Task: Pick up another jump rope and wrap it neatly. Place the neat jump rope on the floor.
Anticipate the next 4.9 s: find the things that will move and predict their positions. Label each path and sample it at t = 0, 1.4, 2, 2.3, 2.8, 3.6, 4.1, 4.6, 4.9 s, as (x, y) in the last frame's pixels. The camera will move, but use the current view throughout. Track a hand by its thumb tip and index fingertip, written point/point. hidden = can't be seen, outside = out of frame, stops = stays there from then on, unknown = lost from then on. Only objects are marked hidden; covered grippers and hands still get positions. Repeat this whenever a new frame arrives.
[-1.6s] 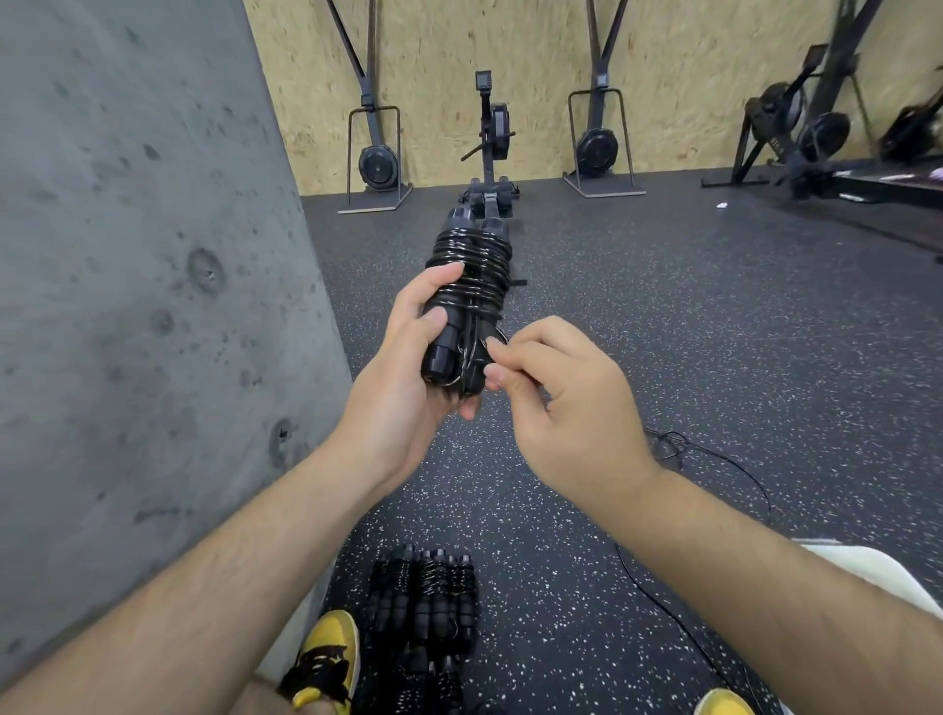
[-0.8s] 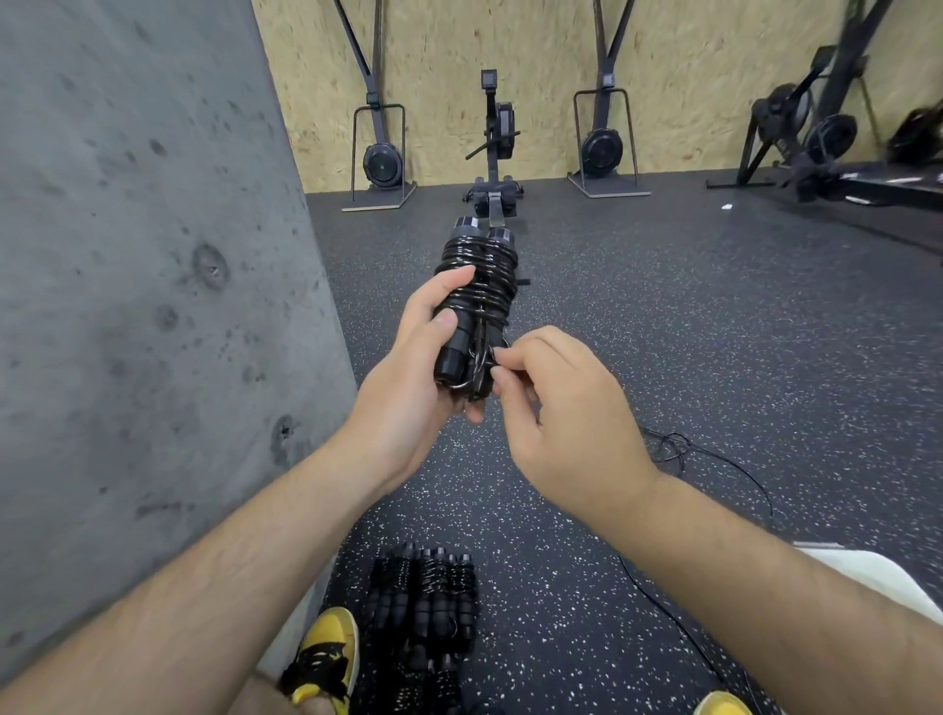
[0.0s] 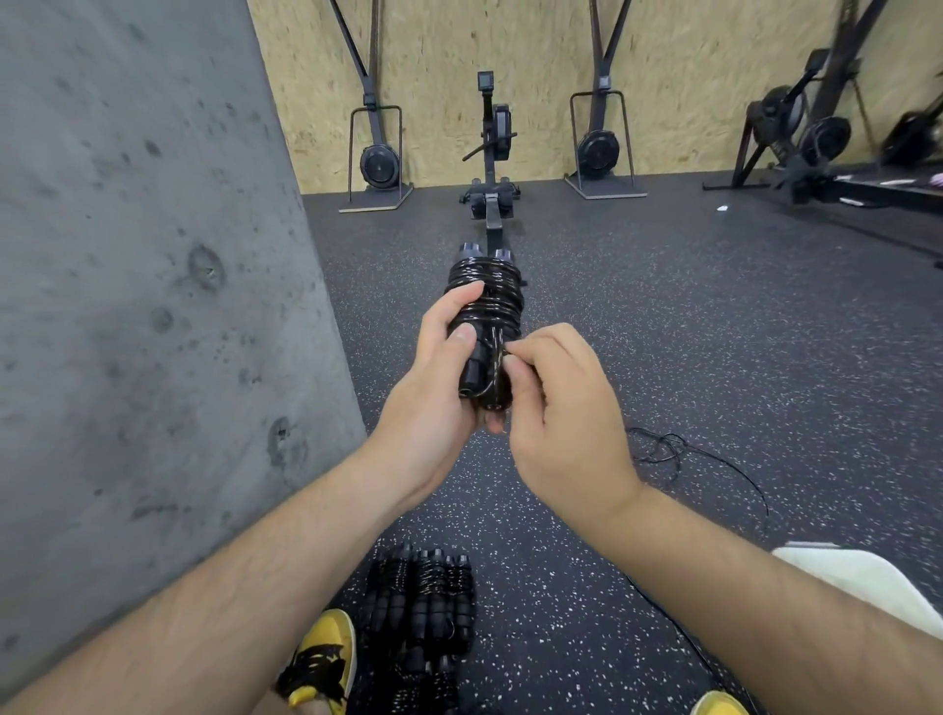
black jump rope: (485, 324) (492, 356) (453, 340) (416, 356) (396, 495) (486, 671) stops
black jump rope: (678, 460) (678, 460) (678, 460) (678, 460) (678, 460) (678, 460) (678, 460) (678, 460) (753, 534)
left hand: (465, 330)/(490, 289) (484, 361)/(510, 321) (471, 383)/(446, 316) (416, 401)/(389, 343) (387, 526)/(381, 499) (473, 691)/(468, 660) (546, 630)/(547, 633) (707, 669)/(711, 661) (730, 686)/(738, 692)
right hand: (519, 360)/(508, 367) (503, 334)/(503, 332) (471, 360)/(472, 342) (417, 385)/(438, 340) (403, 525)/(403, 477) (490, 689)/(497, 652) (557, 632)/(545, 629) (746, 699)/(743, 697) (761, 704)/(756, 703)

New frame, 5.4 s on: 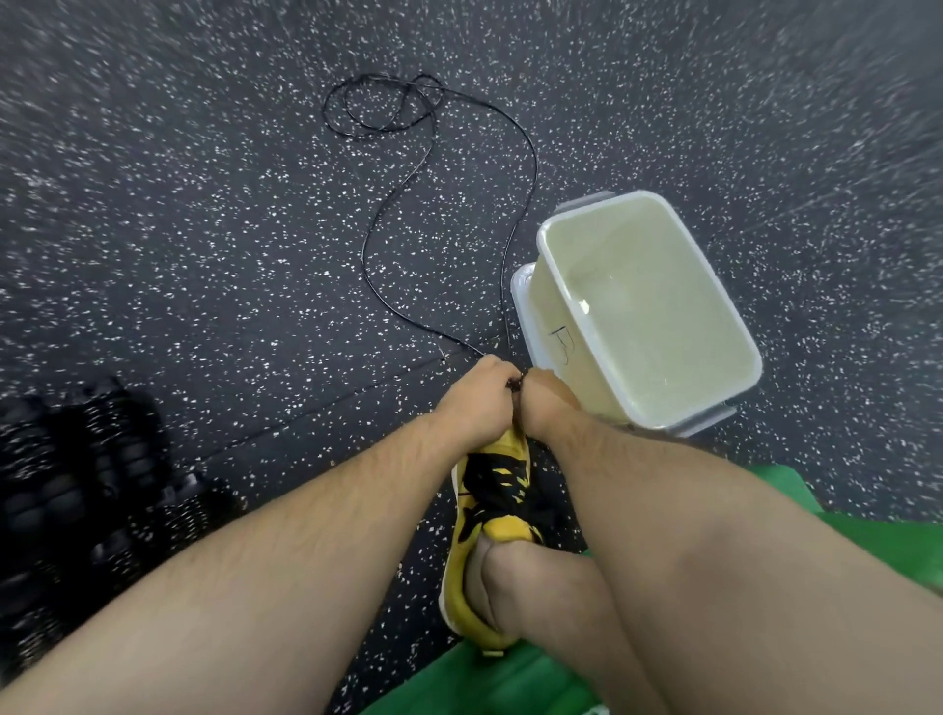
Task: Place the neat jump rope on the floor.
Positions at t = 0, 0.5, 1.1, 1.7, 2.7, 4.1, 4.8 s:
black jump rope: (457, 251) (461, 245) (316, 292) outside outside outside outside
left hand: (502, 387)/(516, 377) (504, 353)/(525, 361) unknown
right hand: (517, 400)/(523, 402) (522, 344)/(524, 357) unknown

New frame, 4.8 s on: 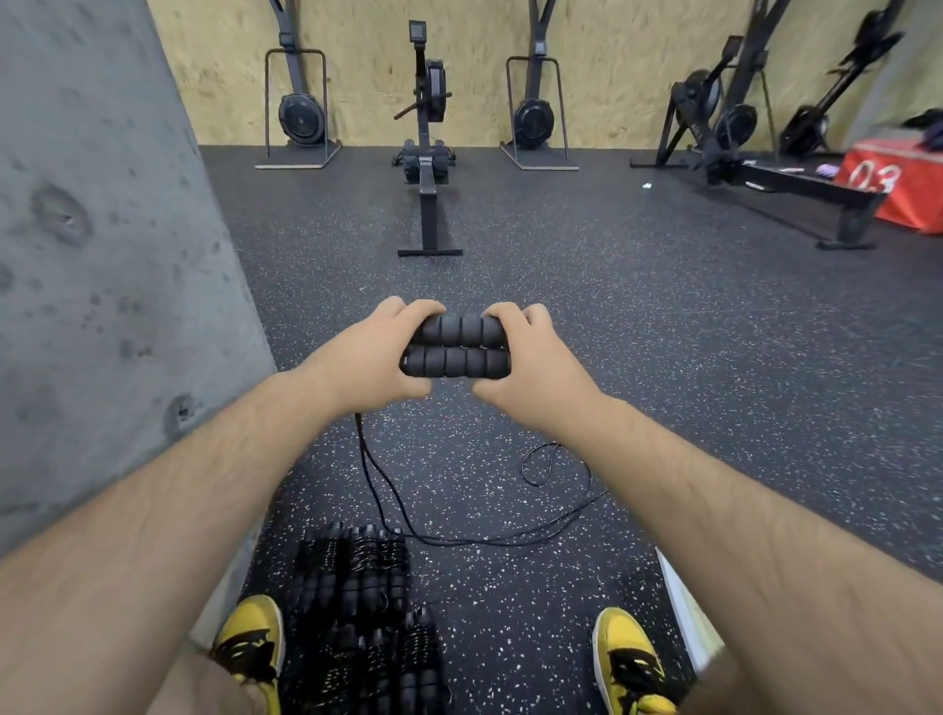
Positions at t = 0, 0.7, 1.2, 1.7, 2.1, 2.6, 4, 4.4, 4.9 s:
black jump rope: (455, 346) (465, 355) (459, 303) (412, 303) (395, 342) (410, 338) (401, 316) (393, 341) (441, 380)
left hand: (423, 384)/(443, 321) (441, 378)/(461, 313) (459, 337)/(441, 265) (401, 337)/(393, 254) (380, 369)/(383, 291) (397, 364)/(395, 291) (397, 346)/(368, 292) (388, 371)/(365, 317) (436, 412)/(435, 347)
right hand: (480, 381)/(482, 324) (471, 381)/(485, 334) (469, 354)/(526, 286) (332, 379)/(335, 400) (457, 327)/(462, 348) (439, 341)/(463, 353) (436, 367)/(426, 402) (455, 337)/(471, 350) (483, 346)/(466, 349)

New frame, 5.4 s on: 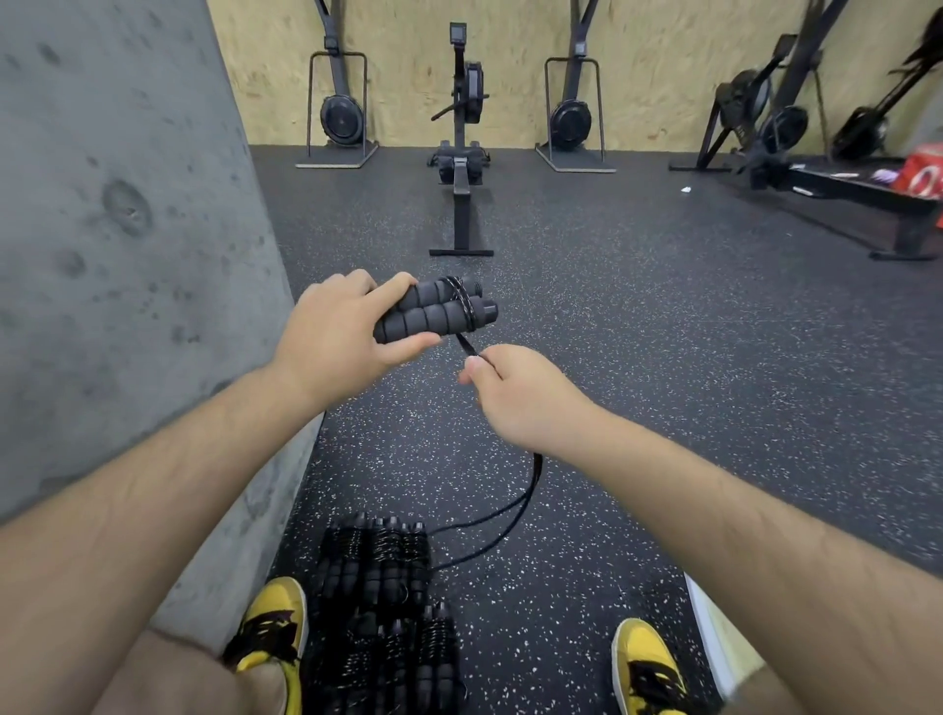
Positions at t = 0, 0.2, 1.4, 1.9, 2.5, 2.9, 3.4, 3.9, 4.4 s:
black jump rope: (433, 310) (422, 319) (461, 307) (439, 338) (501, 385) (480, 319) (435, 339) (508, 398) (449, 315)
left hand: (434, 336)/(403, 297) (425, 345)/(390, 307) (463, 337)/(439, 290) (449, 364)/(416, 323) (492, 416)/(501, 354) (480, 344)/(472, 302) (436, 364)/(414, 318) (493, 436)/(497, 351) (437, 352)/(426, 289)
right hand: (474, 354)/(467, 384) (480, 365)/(501, 394) (479, 356)/(484, 372) (476, 351)/(490, 353) (526, 334)/(521, 343) (488, 354)/(481, 379) (471, 365)/(492, 381) (510, 331)/(516, 352) (452, 379)/(450, 411)

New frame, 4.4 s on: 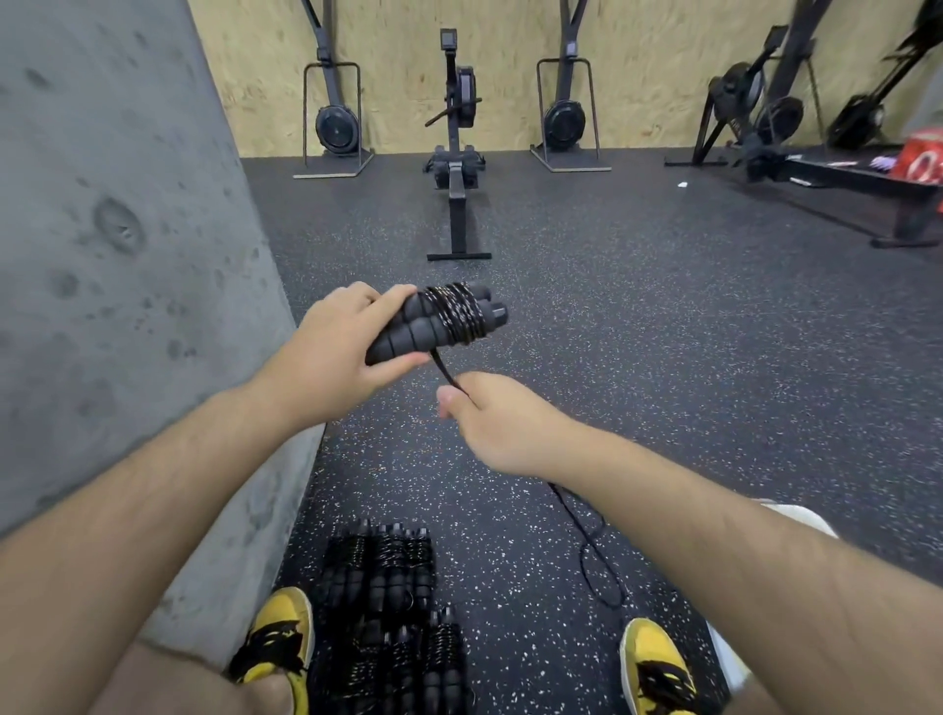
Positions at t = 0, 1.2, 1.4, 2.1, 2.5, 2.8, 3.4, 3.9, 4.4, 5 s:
black jump rope: (438, 320) (469, 337) (430, 343) (478, 407) (491, 323) (456, 285) (416, 256) (423, 262) (420, 255) (415, 252)
left hand: (426, 357)/(414, 295) (450, 385)/(445, 313) (415, 382)/(409, 316) (446, 447)/(461, 375) (463, 377)/(450, 292) (448, 323)/(413, 257) (397, 265)/(426, 219) (396, 256)/(427, 216) (396, 246)/(424, 207) (388, 242)/(416, 204)
right hand: (442, 384)/(442, 416) (453, 392)/(450, 405) (419, 399)/(428, 420) (466, 322)/(469, 327) (487, 360)/(484, 381) (438, 353)/(426, 360) (390, 362)/(394, 306) (447, 302)/(455, 286) (473, 300)/(477, 303) (497, 321)/(465, 234)

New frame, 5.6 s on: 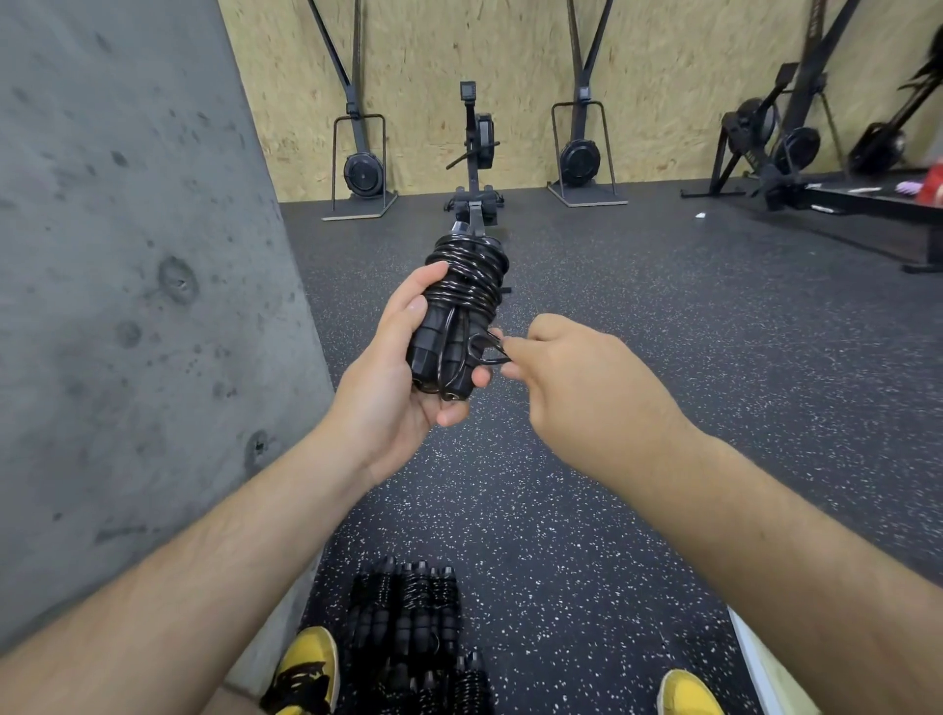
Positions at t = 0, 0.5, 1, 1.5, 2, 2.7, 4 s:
black jump rope: (460, 313) (476, 320) (474, 326) (472, 336) (484, 366) (443, 373) (448, 679)
left hand: (434, 301)/(460, 265) (449, 310)/(479, 276) (440, 315)/(474, 283) (448, 331)/(483, 302) (464, 350)/(500, 340) (440, 413)/(442, 346) (436, 703)/(429, 649)
right hand: (517, 366)/(506, 366) (506, 358)/(506, 381) (490, 362)/(483, 372) (471, 356)/(462, 352) (492, 324)/(502, 334) (436, 388)/(474, 344) (448, 696)/(465, 654)

